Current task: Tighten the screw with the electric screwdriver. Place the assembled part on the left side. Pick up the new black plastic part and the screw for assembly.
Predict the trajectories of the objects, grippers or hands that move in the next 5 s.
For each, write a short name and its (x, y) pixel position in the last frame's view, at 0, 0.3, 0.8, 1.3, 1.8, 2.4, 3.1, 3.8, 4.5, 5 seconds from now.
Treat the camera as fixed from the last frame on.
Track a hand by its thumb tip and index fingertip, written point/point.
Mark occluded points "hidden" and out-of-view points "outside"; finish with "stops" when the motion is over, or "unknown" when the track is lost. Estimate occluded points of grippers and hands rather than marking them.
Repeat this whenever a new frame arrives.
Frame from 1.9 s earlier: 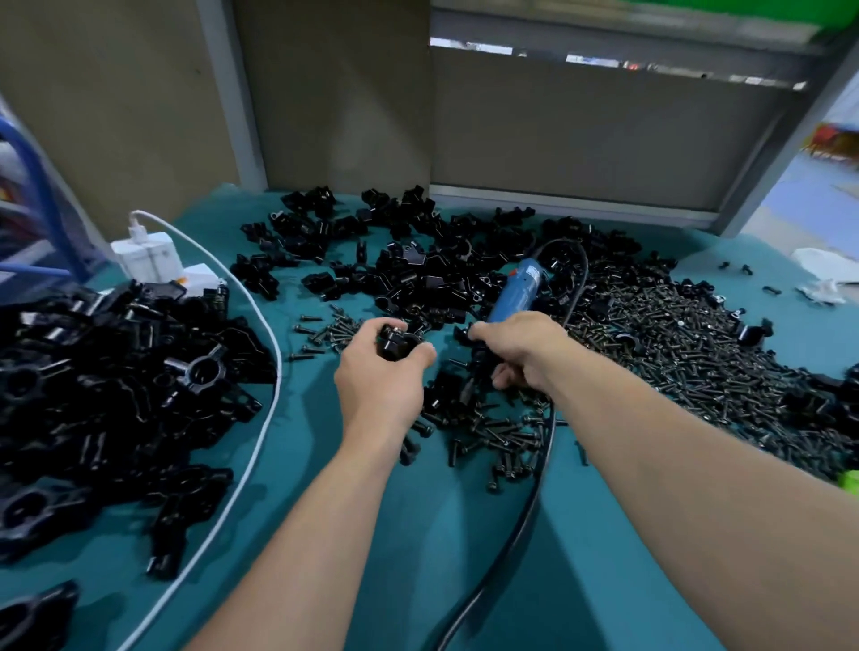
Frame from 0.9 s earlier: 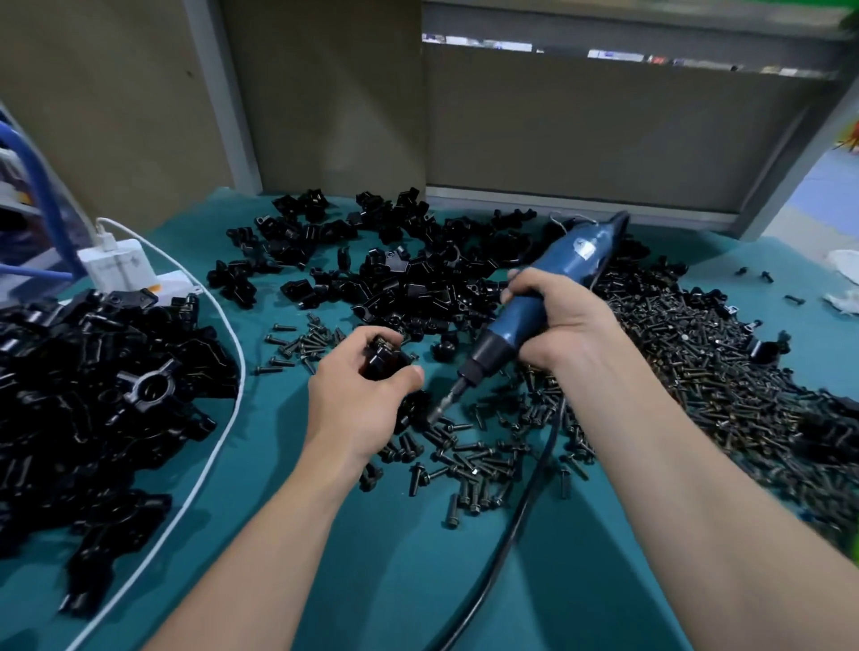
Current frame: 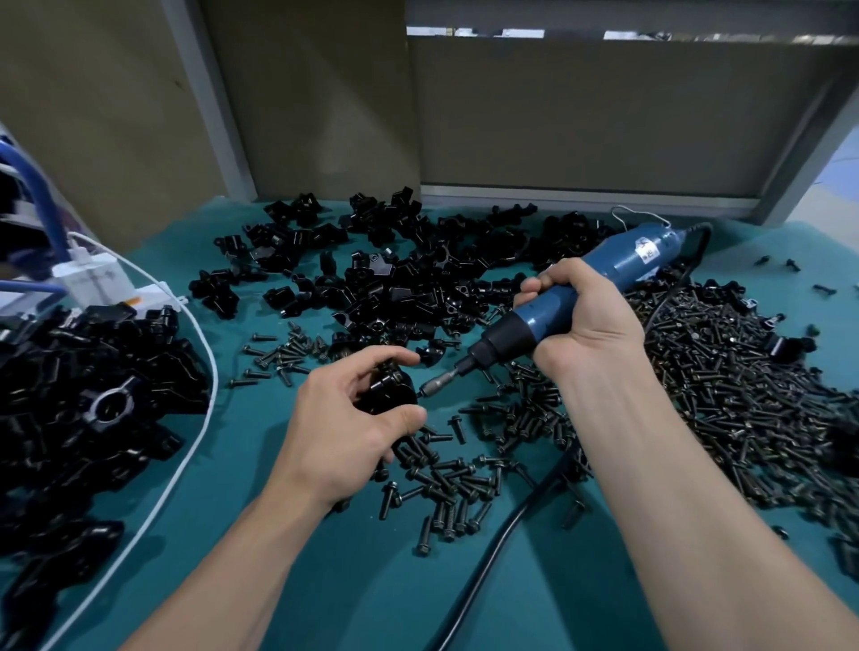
blue electric screwdriver: (570, 298) (567, 294) (561, 300) (561, 308) (559, 304) (558, 319) (469, 389) stops
black plastic clamp assembly: (387, 391) (385, 390) (385, 389) (387, 393) (385, 393) (367, 403) (240, 324) outside hidden hidden
left hand: (422, 409)/(417, 357) (421, 412)/(416, 365) (422, 412)/(418, 368) (423, 414)/(419, 370) (420, 411)/(411, 372) (388, 414)/(393, 387) (191, 293)/(216, 284) outside (337, 312)/(325, 285) (398, 317)/(387, 262)
right hand: (530, 279)/(559, 276) (527, 275)/(556, 269) (521, 279)/(552, 275) (519, 284)/(550, 279) (519, 282)/(548, 278) (525, 283)/(536, 287) (248, 342)/(219, 314) (207, 322)/(186, 310) (333, 274)/(343, 257) (395, 250)/(373, 268)

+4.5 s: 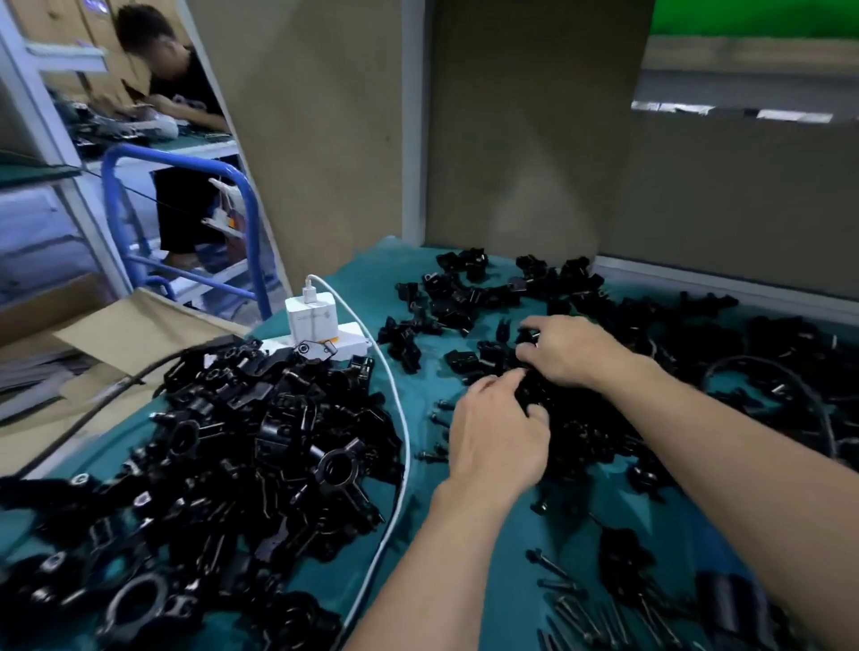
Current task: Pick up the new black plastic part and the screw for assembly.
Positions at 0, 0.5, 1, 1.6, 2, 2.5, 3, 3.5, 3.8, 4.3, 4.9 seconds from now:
black plastic clamp bracket: hidden (616, 438) (648, 460) (641, 453) (652, 455) (601, 435) (622, 446) (642, 454) (655, 465) (617, 434) (642, 455)
small black plastic clamp cap: hidden hidden hidden hidden hidden hidden (724, 391) (715, 405) (680, 410) (663, 423) (641, 437)
left hand: (530, 396)/(514, 359) (662, 450)/(647, 376) (665, 467)/(715, 439) (639, 480)/(694, 442) (653, 452)/(699, 442) (599, 426)/(645, 433) (624, 442)/(666, 447) (658, 461)/(684, 461) (686, 475)/(697, 469) (641, 447)/(655, 394) (641, 476)/(673, 442)
right hand: (516, 345)/(522, 325) (644, 357)/(608, 369) (671, 462)/(660, 436) (663, 483)/(696, 473) (720, 453)/(701, 443) (721, 415)/(686, 404) (722, 412)/(730, 381) (729, 421)/(725, 399) (686, 420)/(691, 393) (668, 430)/(677, 417) (660, 446)/(656, 419)

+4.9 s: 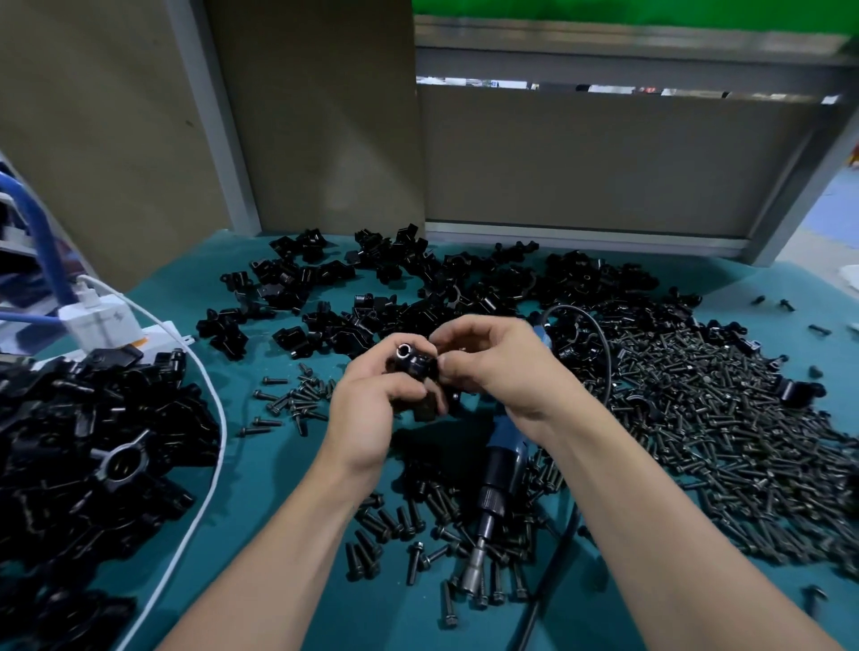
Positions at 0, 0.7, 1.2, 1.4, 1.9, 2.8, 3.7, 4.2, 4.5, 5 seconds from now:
black plastic clamp bracket: (416, 376) (397, 383) (404, 373) (380, 369) (387, 371) (403, 385) (403, 378) (364, 375) (341, 372) (370, 376)
dark metal screw: hidden hidden hidden hidden hidden (453, 347) (435, 360) hidden hidden hidden
left hand: (416, 393)/(438, 360) (396, 378)/(438, 345) (405, 340)/(427, 338) (377, 331)/(387, 332) (381, 337)/(390, 336) (416, 357)/(422, 345) (435, 372)/(435, 351) (363, 336)/(383, 344) (333, 331)/(354, 337) (371, 337)/(386, 343)
right hand: (441, 367)/(431, 345) (422, 381)/(408, 340) (417, 376)/(431, 345) (417, 416)/(428, 417) (439, 470)/(445, 474) (465, 343)/(453, 337) (443, 353)/(439, 362) (476, 362)/(456, 360) (447, 400)/(435, 404) (450, 400)/(442, 406)

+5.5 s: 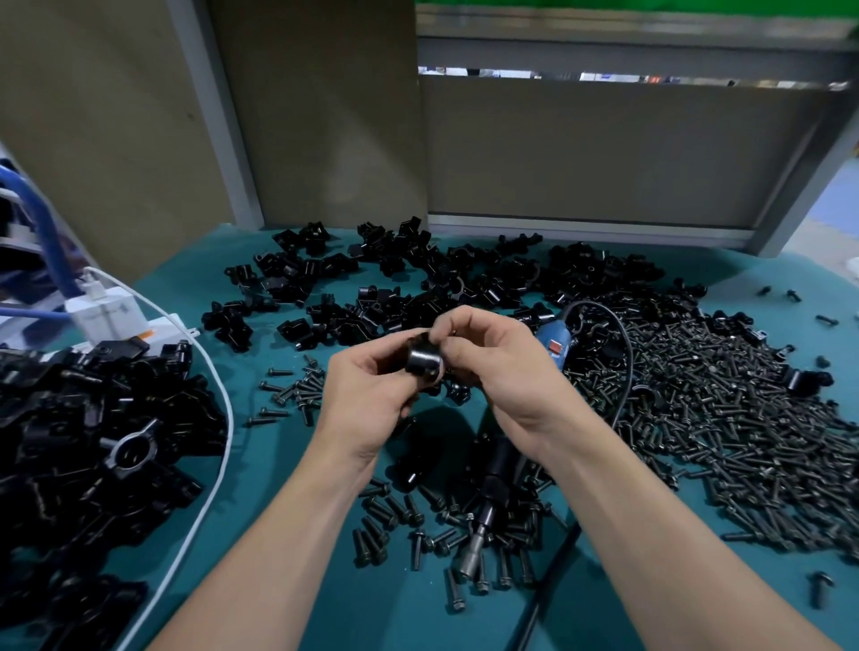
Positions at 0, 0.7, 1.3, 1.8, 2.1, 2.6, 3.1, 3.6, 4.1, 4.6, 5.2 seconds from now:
black plastic clamp bracket: (400, 365) (412, 374) (409, 392) (411, 373) (413, 372) (420, 376) (419, 376) (418, 380) (413, 380) (415, 367) (419, 375)
small black plastic clamp cap: (425, 361) (437, 359) (435, 369) (442, 357) (442, 356) (434, 364) (432, 365) (431, 362) (425, 371) stops
dark metal screw: hidden hidden hidden hidden hidden hidden hidden hidden (453, 363) (438, 345) (431, 362)
left hand: (442, 365)/(441, 332) (451, 384)/(446, 348) (423, 387)/(461, 359) (447, 396)/(440, 371) (450, 386)/(437, 348) (426, 430)/(470, 343) (424, 434)/(469, 357) (431, 361)/(457, 353) (417, 359)/(433, 353) (443, 387)/(454, 361) (446, 390)/(446, 365)
right hand: (440, 347)/(431, 345) (436, 378)/(427, 345) (434, 391)/(418, 355) (440, 379)/(432, 342) (440, 378)/(428, 341) (423, 381)/(411, 351) (420, 382)/(414, 359) (430, 378)/(427, 313) (461, 371)/(453, 357) (447, 356)/(442, 343) (430, 370)/(435, 374)

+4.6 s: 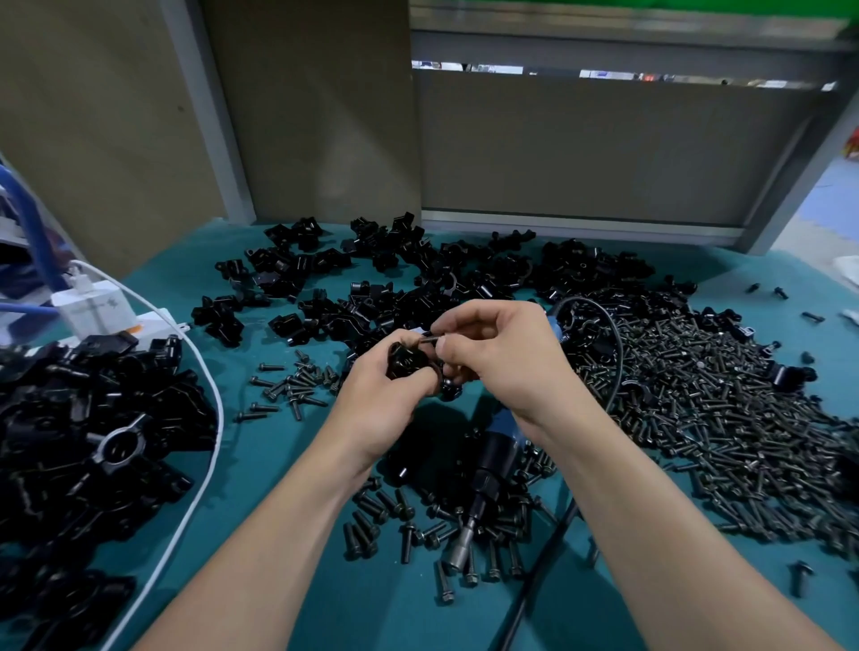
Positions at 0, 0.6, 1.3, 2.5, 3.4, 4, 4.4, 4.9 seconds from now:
dark metal screw: (429, 340) (422, 357) hidden hidden hidden (439, 343) (435, 342) (429, 355)
left hand: (435, 382)/(445, 356) (437, 385)/(438, 360) (440, 372)/(466, 334) (434, 367)/(446, 355) (442, 369)/(445, 349) (435, 360)/(431, 319) (430, 360)/(435, 329) (439, 375)/(437, 347)
right hand: (438, 351)/(433, 338) (421, 365)/(426, 369) (433, 358)/(444, 367) (433, 338)/(452, 378) (430, 354)/(440, 385) (444, 340)/(443, 367) (440, 336)/(462, 380) (435, 356)/(434, 371)

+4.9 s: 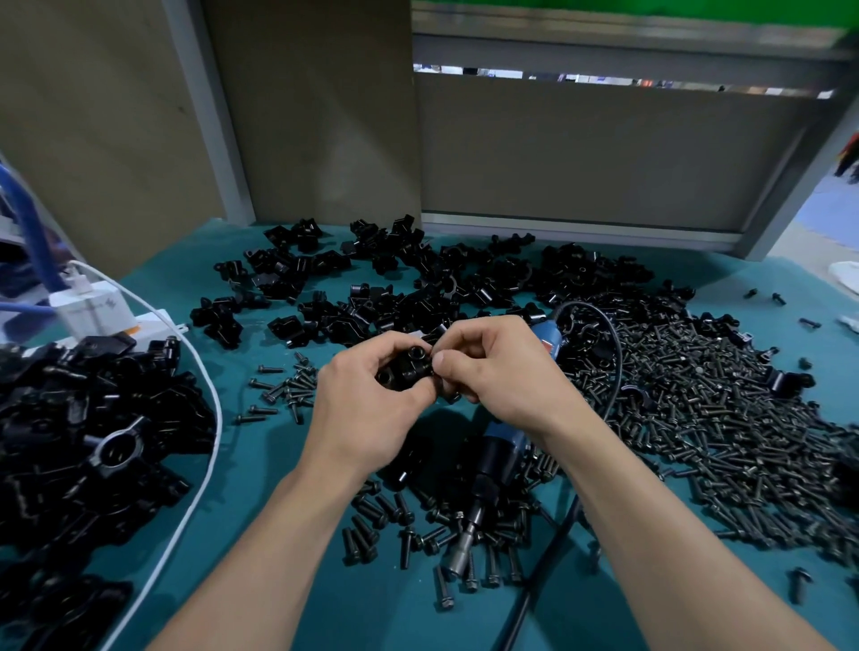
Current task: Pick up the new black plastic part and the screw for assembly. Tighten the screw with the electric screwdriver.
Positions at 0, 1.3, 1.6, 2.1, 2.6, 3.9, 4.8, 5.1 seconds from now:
blue electric screwdriver: (505, 435) (505, 435) (505, 435) (505, 435) (506, 427) (568, 302) (568, 292) (565, 292)
black plastic clamp bracket: (404, 369) (398, 375) (403, 376) (407, 379) (391, 368) (410, 392) stops
small black plastic clamp cap: (417, 361) (405, 367) (409, 370) (413, 372) (395, 363) (414, 389) stops
dark metal screw: (429, 358) hidden hidden hidden hidden (426, 386) (417, 383) (413, 383)
left hand: (439, 379)/(438, 351) (439, 396)/(434, 362) (438, 400)/(436, 366) (439, 403)/(436, 366) (419, 371)/(417, 366) (429, 418)/(428, 411) (425, 419)/(432, 407) (421, 417)/(426, 403)
right hand: (436, 359)/(434, 375) (422, 362)/(428, 385) (419, 359)/(435, 389) (416, 354)/(446, 401) (506, 340)/(531, 376) (535, 272)/(553, 278) (527, 265)/(549, 266) (526, 266)/(548, 268)

